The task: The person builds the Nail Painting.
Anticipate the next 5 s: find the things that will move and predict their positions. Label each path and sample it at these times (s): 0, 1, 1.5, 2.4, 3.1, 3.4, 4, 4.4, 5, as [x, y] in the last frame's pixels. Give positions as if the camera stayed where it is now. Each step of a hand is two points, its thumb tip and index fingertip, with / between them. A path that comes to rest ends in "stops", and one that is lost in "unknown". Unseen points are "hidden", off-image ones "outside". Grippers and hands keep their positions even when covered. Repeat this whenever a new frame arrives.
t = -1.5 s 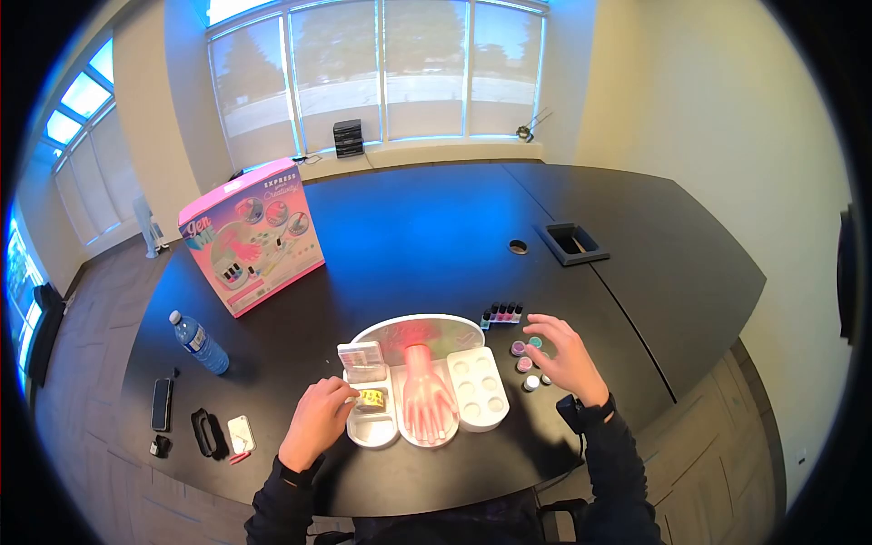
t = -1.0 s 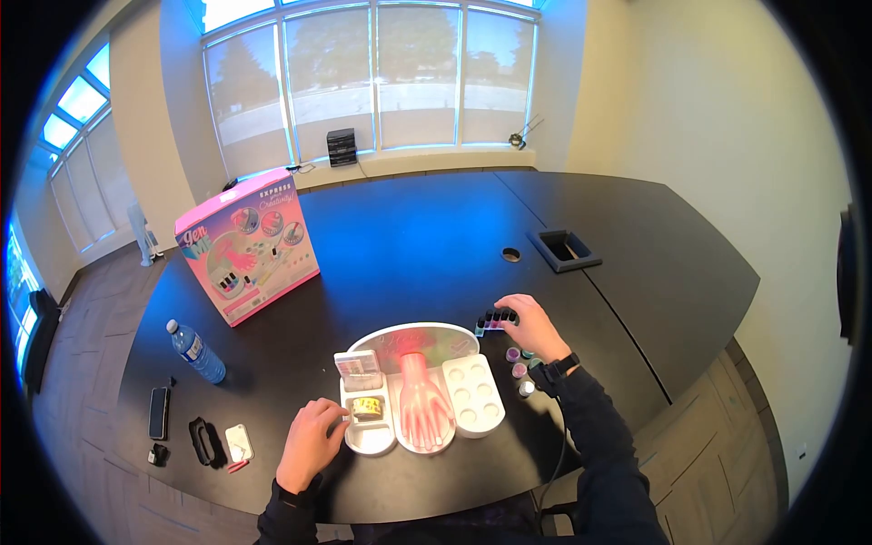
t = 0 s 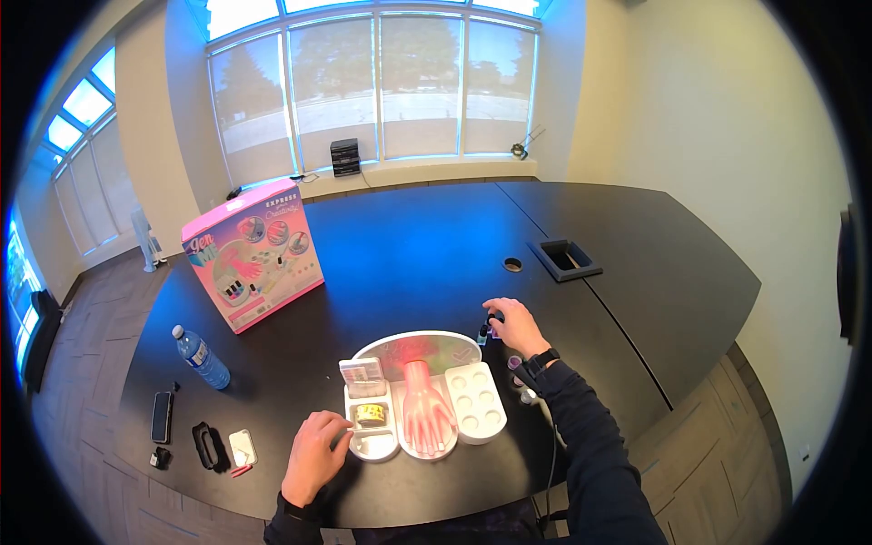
light purple nail polish bottle: [492, 326] [460, 357] [416, 409] [373, 417] [352, 432] stops
left hand: [349, 432]/[347, 424] [387, 425]/[386, 413] [412, 426]/[405, 406] [381, 427]/[374, 405] [357, 437]/[351, 422] [358, 439]/[352, 425] unknown
right hand: [492, 318]/[486, 303] [463, 356]/[458, 341] [424, 409]/[414, 395] [425, 417]/[415, 405] [467, 384]/[464, 370] [488, 354]/[486, 342] [503, 325]/[498, 312] stops

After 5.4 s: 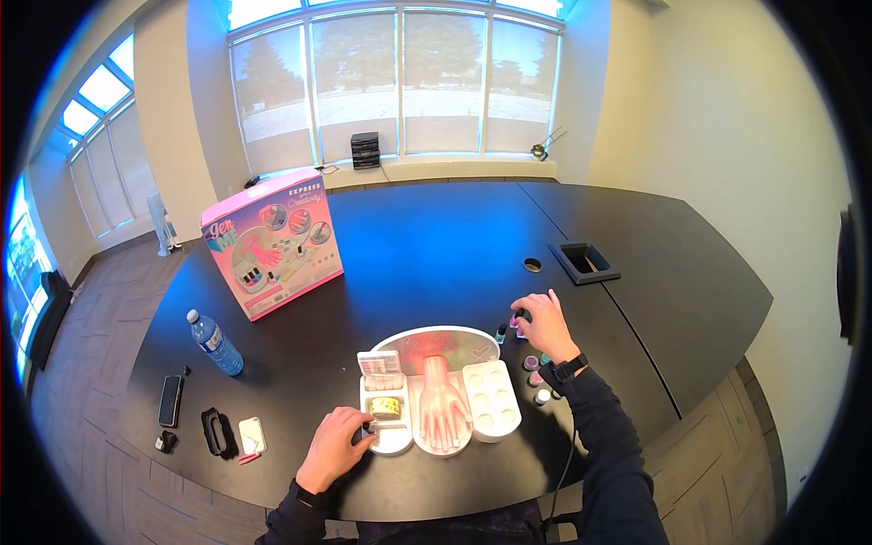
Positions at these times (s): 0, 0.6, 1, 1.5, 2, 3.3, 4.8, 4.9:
magenta nail polish bottle: [516, 319] [518, 320] [495, 347] [444, 412] [421, 425] [380, 428] stops
left hand: [373, 434]/[369, 418] [374, 435]/[368, 418] [382, 425]/[375, 406] [431, 430]/[424, 406] [423, 432]/[418, 408] [384, 433]/[384, 420] [387, 428]/[382, 404] [389, 428]/[383, 403]
right hand: [521, 316]/[515, 307] [521, 318]/[518, 307] [497, 349]/[496, 335] [451, 413]/[442, 400] [433, 432]/[426, 418] [525, 331]/[524, 317] stops

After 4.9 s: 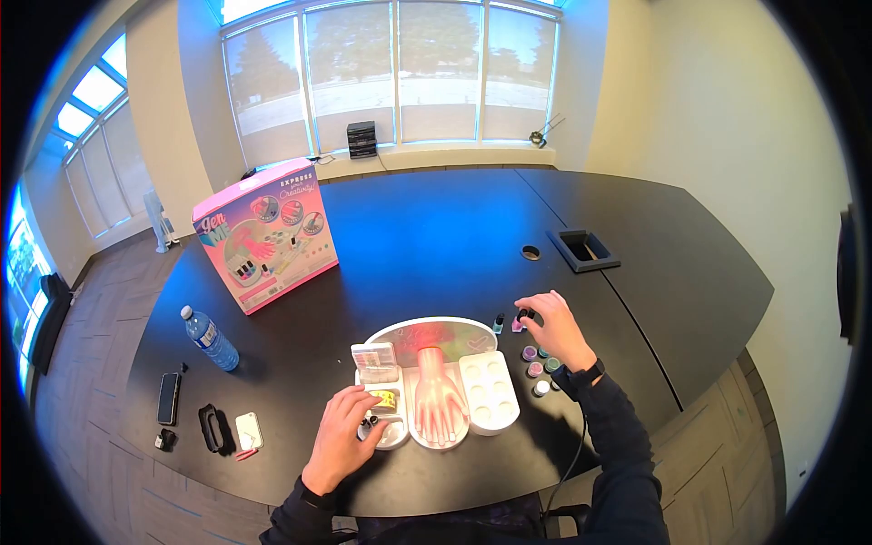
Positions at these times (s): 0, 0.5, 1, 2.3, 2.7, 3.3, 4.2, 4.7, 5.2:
pink nail polish bottle: [519, 320] [494, 352] [439, 382] [392, 407] [390, 414] hidden hidden hidden hidden
clear nail polish bottle: [528, 320] [528, 320] [528, 320] [528, 320] [528, 320] [528, 320] [529, 319] [524, 316] [463, 374]
left hand: [384, 422]/[377, 397] [414, 422]/[410, 396] [427, 400]/[421, 376] [398, 418]/[396, 404] [392, 419]/[391, 412] [387, 420]/[386, 416] [399, 414]/[401, 391] [421, 399]/[420, 378] [433, 403]/[428, 377]
right hand: [524, 316]/[519, 302] [496, 351]/[492, 333] [446, 386]/[435, 364] [494, 326]/[494, 311] [512, 311]/[513, 300] [533, 304]/[533, 291] [536, 311]/[534, 303] [532, 306]/[529, 295] [471, 371]/[464, 357]

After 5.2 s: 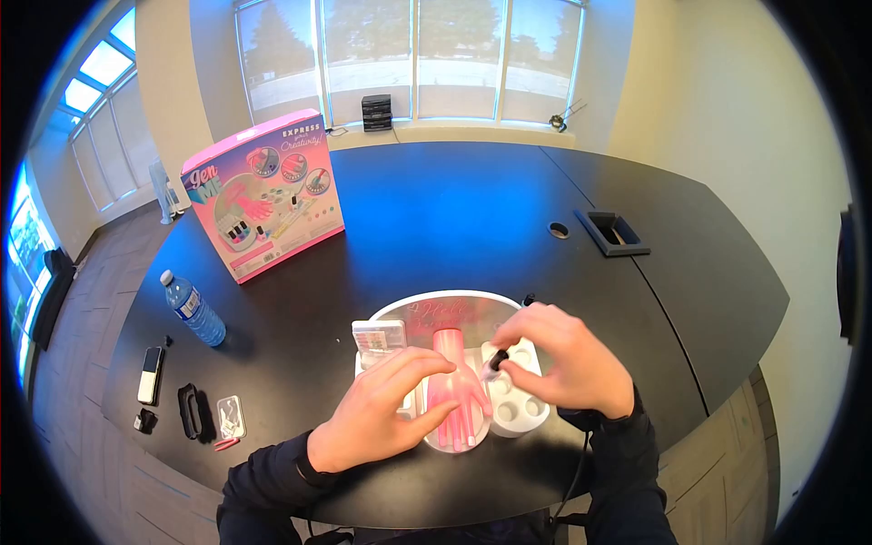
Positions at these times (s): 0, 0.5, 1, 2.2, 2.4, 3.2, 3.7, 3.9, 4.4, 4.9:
clear nail polish bottle: [495, 365] [447, 406] [418, 406] [403, 415] stops
teal nail polish bottle: [527, 301] [527, 301] [527, 301] [527, 301] [528, 305] [540, 303] [569, 321] [539, 390] [422, 482] [398, 472]
left hand: [455, 402]/[451, 368] [447, 416]/[440, 387] [417, 414]/[423, 399] [399, 417]/[407, 410] [400, 421]/[409, 409] [432, 401]/[427, 380] [408, 427]/[399, 408] [410, 443]/[405, 425] [419, 468]/[408, 447] [397, 460]/[392, 436]
right hand: [506, 363]/[500, 344] [459, 411]/[449, 392] [485, 362]/[484, 346] [536, 308]/[527, 292] [535, 309]/[525, 294] [547, 299]/[537, 286] [573, 298]/[565, 289] [545, 360]/[535, 350] [429, 459]/[416, 445] [412, 457]/[405, 443]

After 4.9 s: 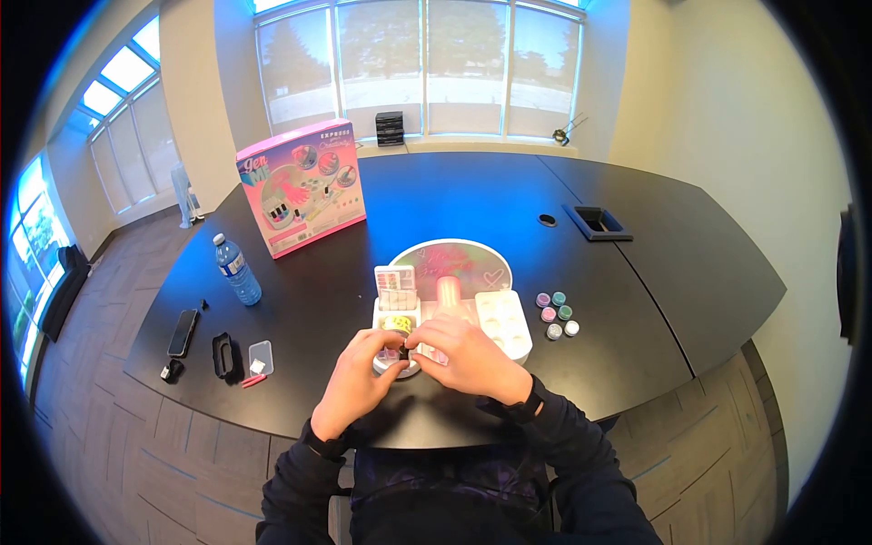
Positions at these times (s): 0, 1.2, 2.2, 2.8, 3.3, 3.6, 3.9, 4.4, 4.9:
teal nail polish bottle: [405, 354] [385, 350] [388, 349] stops
purple glitter pot: [542, 300] [542, 300] [542, 300] [542, 299] [540, 296] [538, 291] [522, 291] [491, 298] [488, 300]
left hand: [404, 364]/[402, 339] [387, 357]/[386, 339] [385, 356]/[385, 339] [390, 348]/[386, 325] [382, 352]/[372, 319] [380, 358]/[371, 318] [382, 362]/[372, 321] stops
right hand: [416, 356]/[411, 342] [593, 310]/[590, 302] [568, 303]/[566, 295] [540, 298]/[542, 290] [538, 297]/[538, 290] [534, 291]/[535, 283] [516, 292]/[517, 285] [490, 303]/[489, 294] [488, 304]/[484, 297]

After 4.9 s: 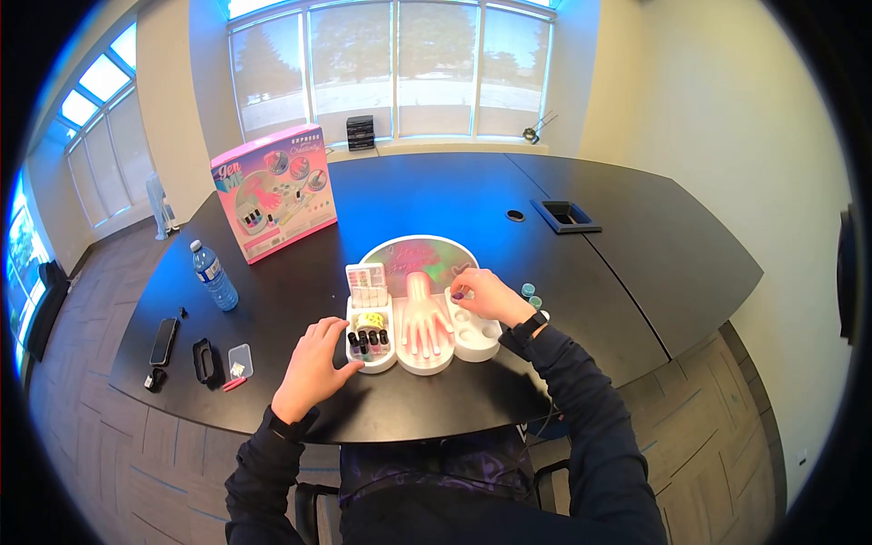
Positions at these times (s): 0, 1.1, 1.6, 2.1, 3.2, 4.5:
teal glitter pot: [527, 290] [527, 290] [527, 290] [526, 289] [496, 283] [478, 293]
left hand: [358, 361]/[346, 321] [349, 380]/[339, 351] [348, 377]/[341, 359] [348, 370]/[341, 360] [363, 368]/[353, 369] [363, 371]/[359, 359]
right hand: [457, 298]/[453, 290] [524, 286]/[522, 278] [525, 290]/[524, 281] [524, 288]/[524, 281] [494, 283]/[492, 274] [481, 293]/[479, 281]

